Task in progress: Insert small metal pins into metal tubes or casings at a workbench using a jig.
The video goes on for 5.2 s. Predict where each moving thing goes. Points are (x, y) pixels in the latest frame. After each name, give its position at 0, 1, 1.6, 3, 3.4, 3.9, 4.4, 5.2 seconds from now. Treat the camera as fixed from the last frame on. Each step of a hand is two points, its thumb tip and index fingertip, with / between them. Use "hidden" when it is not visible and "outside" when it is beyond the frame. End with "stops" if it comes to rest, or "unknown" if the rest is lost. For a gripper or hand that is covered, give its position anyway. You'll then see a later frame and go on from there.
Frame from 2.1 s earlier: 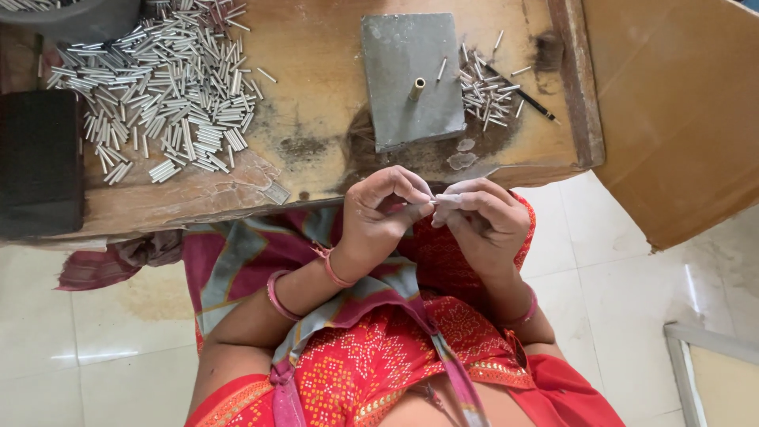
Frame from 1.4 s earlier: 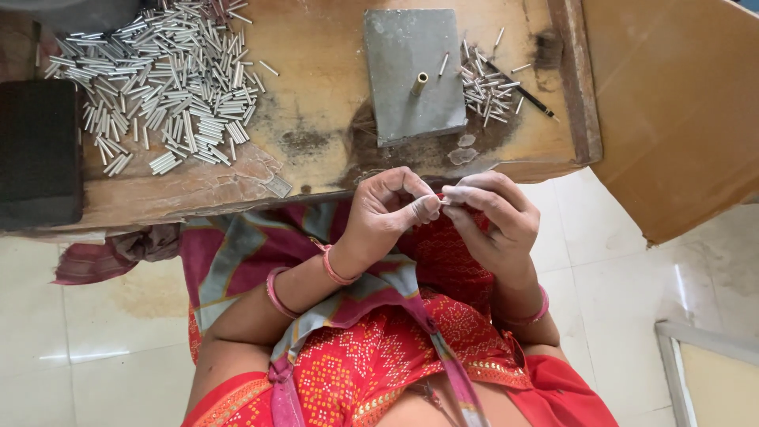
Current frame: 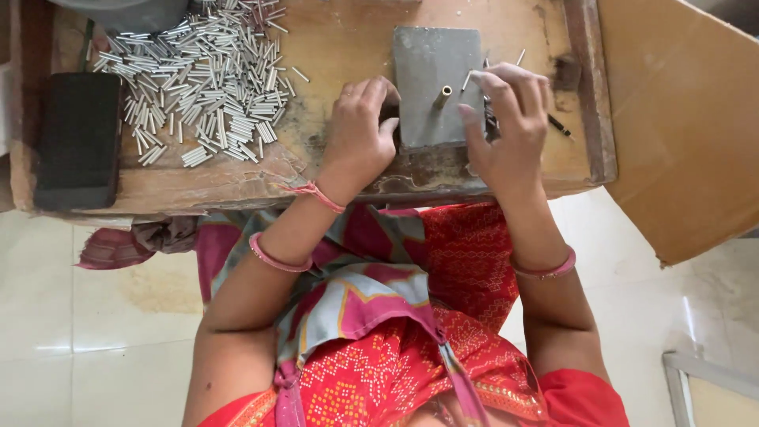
left hand: (393, 121)/(394, 101) (365, 83)/(361, 88) (378, 138)/(374, 125) (305, 101)/(311, 86) (412, 168)/(418, 159) (421, 205)/(433, 181) (434, 203)/(428, 196) (434, 207)/(426, 201)
right hand: (475, 99)/(485, 76) (389, 129)/(383, 114) (393, 127)/(394, 115) (419, 171)/(420, 165) (434, 166)/(432, 166) (447, 191)/(440, 177) (460, 200)/(458, 193) (445, 205)/(447, 192)

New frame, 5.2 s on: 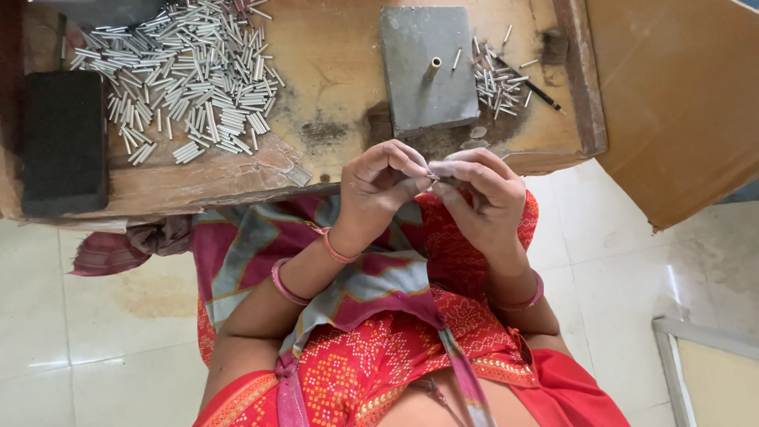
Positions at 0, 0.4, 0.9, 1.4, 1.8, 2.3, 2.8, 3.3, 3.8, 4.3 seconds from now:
small silver metal tube: (433, 176) (438, 186) (442, 187) (438, 183) (455, 133) (476, 74) stops
left hand: (427, 184)/(419, 177) (429, 187)/(424, 185) (437, 191)/(426, 189) (438, 185)/(424, 190) (429, 156)/(408, 115) (378, 92)/(394, 78) (373, 120)/(376, 103) (387, 128)/(384, 110) (401, 140)/(397, 136) (374, 144)/(377, 134)
right hand: (439, 181)/(440, 167) (444, 184)/(449, 174) (445, 186)/(452, 183) (437, 185)/(445, 183) (447, 119)/(451, 117) (403, 125)/(396, 112) (393, 125)/(395, 110) (419, 110)/(418, 104) (409, 194)/(413, 185) (423, 156)/(426, 154)

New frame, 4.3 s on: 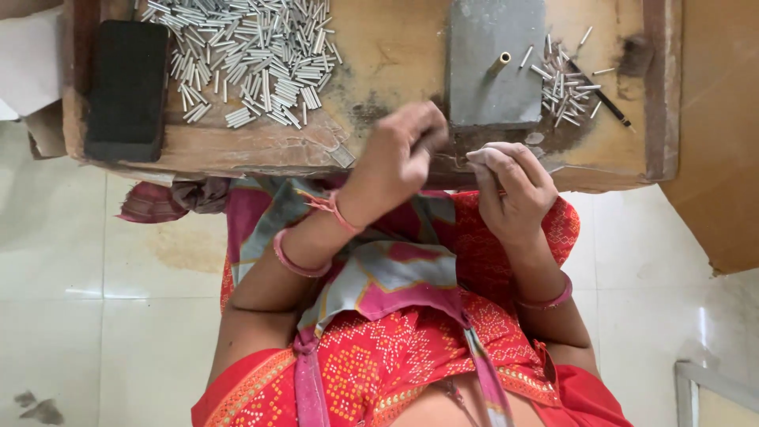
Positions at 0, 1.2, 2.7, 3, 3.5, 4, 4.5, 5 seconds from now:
small silver metal tube: hidden hidden (499, 196) (502, 200) (511, 208) (512, 216) (520, 226) (519, 222)
left hand: (426, 137)/(430, 127) (483, 178)/(497, 162) (491, 203)/(484, 198) (492, 207)/(483, 198) (501, 204)/(495, 206) (508, 217)/(498, 211) (514, 221)/(500, 218) (519, 226)/(503, 219)
right hand: (476, 157)/(480, 155) (507, 173)/(502, 171) (506, 203)/(508, 197) (509, 207)/(527, 178) (514, 212)/(531, 194) (521, 214)/(534, 214) (523, 223)/(534, 225) (524, 220)/(534, 219)

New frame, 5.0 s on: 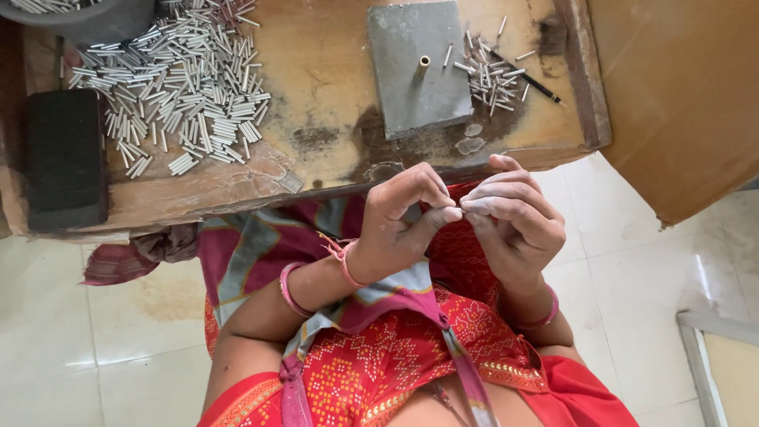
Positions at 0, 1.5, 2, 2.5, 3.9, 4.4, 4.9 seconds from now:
left hand: (460, 213)/(443, 208) (349, 90)/(371, 83) (363, 134)/(361, 117) (359, 133)/(355, 114) (331, 126)/(338, 101) (362, 129)/(361, 114) (397, 170)/(394, 166)
right hand: (465, 206)/(472, 203) (381, 143)/(372, 127) (375, 127)/(372, 117) (397, 149)/(399, 142) (373, 131)/(373, 116) (407, 110)/(405, 110) (420, 180)/(410, 164)

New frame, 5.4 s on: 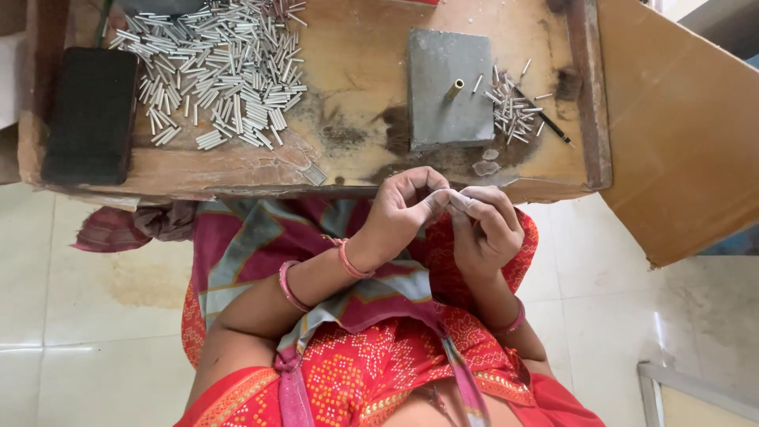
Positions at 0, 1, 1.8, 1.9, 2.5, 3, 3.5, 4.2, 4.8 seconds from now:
brass tube jig: (454, 91) (454, 91) (454, 91) (454, 91) (454, 91) (454, 91) (435, 111) (434, 121) (434, 120)
small silver metal tube: (451, 196) (473, 200) (477, 206) (475, 207) (465, 209) hidden hidden hidden hidden
left hand: (446, 194)/(444, 199) (472, 208)/(466, 210) (474, 214)/(470, 213) (473, 215)/(470, 215) (462, 210)/(458, 214) (449, 114)/(444, 78) (450, 125)/(430, 112) (445, 129)/(437, 115) (445, 128)/(436, 117)
right hand: (449, 201)/(458, 199) (478, 201)/(481, 200) (480, 210)/(483, 208) (479, 211)/(483, 209) (467, 219)/(474, 210) (477, 169)/(479, 166) (472, 149)/(474, 148) (456, 115)/(449, 100) (460, 130)/(455, 102)

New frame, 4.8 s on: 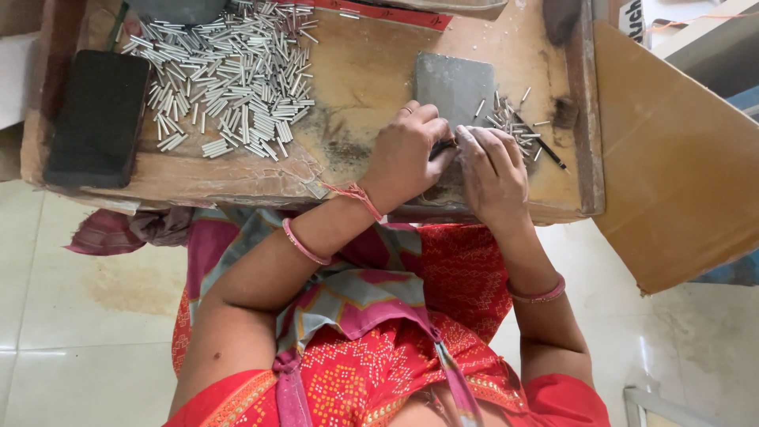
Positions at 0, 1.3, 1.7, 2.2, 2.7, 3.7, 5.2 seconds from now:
small silver metal tube: hidden hidden (469, 228) (506, 200) (498, 203) (498, 197) (497, 210)
left hand: (451, 152)/(444, 141) (472, 210)/(466, 206) (461, 229)/(458, 231) (416, 157)/(418, 147) (431, 170)/(423, 167) (438, 192)/(433, 184) (432, 204)/(438, 191)
right hand: (467, 155)/(464, 128) (479, 216)/(489, 197) (466, 231)/(477, 225) (507, 201)/(510, 200) (505, 199)/(509, 200) (505, 200)/(510, 198) (498, 211)/(504, 210)

